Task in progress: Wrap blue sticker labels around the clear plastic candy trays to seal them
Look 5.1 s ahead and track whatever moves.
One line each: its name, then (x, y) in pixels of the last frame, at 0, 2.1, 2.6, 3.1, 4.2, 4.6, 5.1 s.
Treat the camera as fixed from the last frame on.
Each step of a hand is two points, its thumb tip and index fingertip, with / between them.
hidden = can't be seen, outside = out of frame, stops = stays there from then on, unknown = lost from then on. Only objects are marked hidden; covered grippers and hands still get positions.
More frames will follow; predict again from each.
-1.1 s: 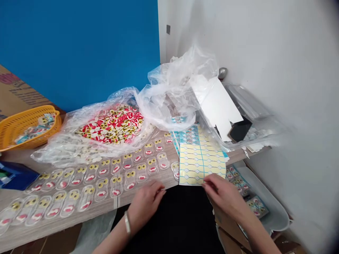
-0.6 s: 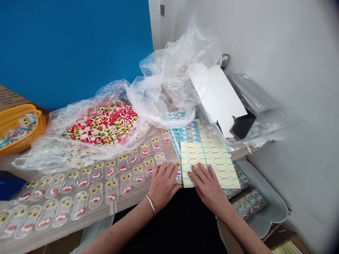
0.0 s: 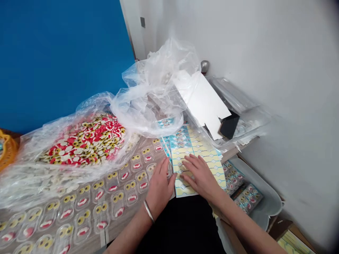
yellow backing sheet with blue stickers: (196, 162) (206, 200) (200, 197) (196, 189) (198, 188) (199, 190) (203, 189)
left hand: (173, 172)/(170, 157) (185, 198)/(184, 171) (180, 194)/(172, 166) (179, 188)/(166, 164) (181, 176)/(179, 173) (184, 177)/(181, 174) (188, 185)/(195, 181)
right hand: (183, 174)/(182, 162) (183, 153)/(182, 154) (194, 154)/(188, 151) (188, 151)/(183, 145) (181, 173)/(176, 173) (183, 170)/(183, 174) (189, 162)/(189, 165)

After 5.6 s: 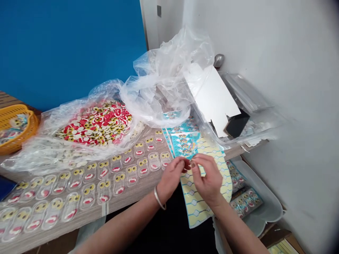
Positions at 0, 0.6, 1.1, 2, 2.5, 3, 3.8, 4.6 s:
clear plastic candy tray: (165, 160) (164, 161) (166, 167) (167, 168) (156, 192) (149, 198) (148, 178) (146, 172)
blue sticker label: (190, 161) (149, 152) (167, 172) (168, 171) (154, 194) (146, 199) (148, 175) (145, 173)
left hand: (184, 162)/(191, 164) (146, 157)/(147, 160) (166, 170)/(164, 177) (164, 168)/(164, 170) (154, 202)/(155, 201) (151, 198)/(147, 193) (148, 173)/(148, 171) (148, 171)/(146, 168)
right hand: (194, 166)/(191, 162) (165, 168)/(162, 157) (175, 163)/(172, 157) (171, 165)/(170, 164) (161, 185)/(160, 182) (155, 189)/(154, 185) (156, 173)/(160, 176) (152, 168)/(153, 168)

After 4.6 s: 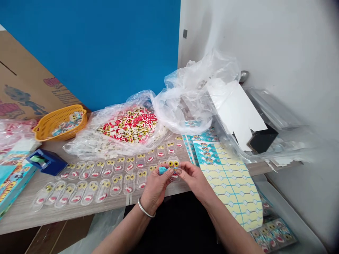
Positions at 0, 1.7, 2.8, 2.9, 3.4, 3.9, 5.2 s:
yellow backing sheet with blue stickers: (228, 183) (224, 184) (231, 195) (231, 195) (232, 190) (227, 190) (225, 188)
blue sticker label: hidden hidden (213, 168) (213, 168) (207, 164) (208, 163) (206, 161)
right hand: (178, 167)/(177, 168) (209, 162)/(209, 158) (214, 173)/(216, 166) (215, 172)/(216, 165) (205, 169)/(201, 168) (209, 163)/(208, 167) (206, 161)/(206, 166)

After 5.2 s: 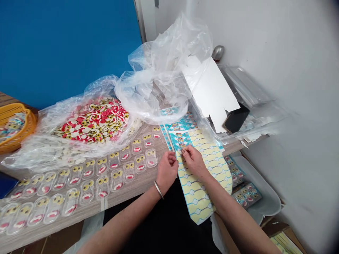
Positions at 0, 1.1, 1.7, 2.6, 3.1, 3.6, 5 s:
clear plastic candy tray: (151, 158) hidden (157, 164) (156, 164) (157, 165) (158, 177) (134, 191)
blue sticker label: (183, 150) (144, 152) (127, 154) (157, 171) (156, 166) (156, 177) (129, 192)
left hand: (178, 161)/(177, 155) (140, 160)/(140, 160) (124, 162)/(126, 163) (150, 172)/(149, 164) (149, 165)/(151, 165) (150, 176)/(149, 177) (128, 192)/(136, 188)
right hand: (183, 151)/(183, 155) (152, 168)/(148, 158) (158, 175)/(151, 159) (162, 166)/(163, 166) (160, 161)/(159, 156) (161, 171)/(158, 167) (134, 191)/(140, 190)

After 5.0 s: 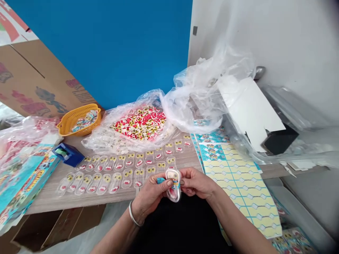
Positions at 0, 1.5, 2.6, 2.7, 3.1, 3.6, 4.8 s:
yellow backing sheet with blue stickers: (236, 185) (236, 185) (232, 171) (235, 183) (241, 193) (246, 192) (239, 187)
clear plastic candy tray: (173, 185) (175, 176) (85, 116) hidden hidden hidden hidden
blue sticker label: (172, 183) (175, 176) (85, 116) hidden hidden hidden hidden
left hand: (174, 182)/(177, 182) (174, 170)/(173, 170) (88, 108)/(93, 114) (123, 117)/(124, 119) (216, 169)/(212, 162) (218, 169)/(215, 167) (210, 169)/(216, 166)
right hand: (179, 183)/(179, 185) (177, 174)/(177, 176) (216, 168)/(215, 163) (219, 169)/(219, 163) (229, 176)/(228, 170) (216, 163)/(213, 160) (234, 155)/(230, 155)

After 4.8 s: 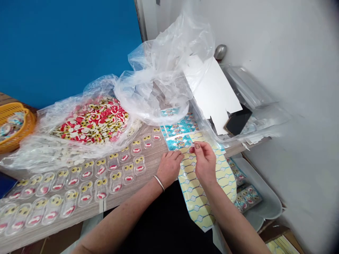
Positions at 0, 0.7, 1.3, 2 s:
yellow backing sheet with blue stickers: (202, 176) (183, 164) stops
clear plastic candy tray: (139, 164) (141, 165) (156, 171) (155, 171)
blue sticker label: (191, 149) (110, 153) (137, 161) (149, 215)
left hand: (179, 161)/(185, 157) (107, 162)/(112, 163) (130, 167)/(134, 173) (140, 203)/(137, 214)
right hand: (197, 145)/(194, 145) (141, 174)/(137, 157) (151, 184)/(149, 163) (155, 185)/(151, 160)

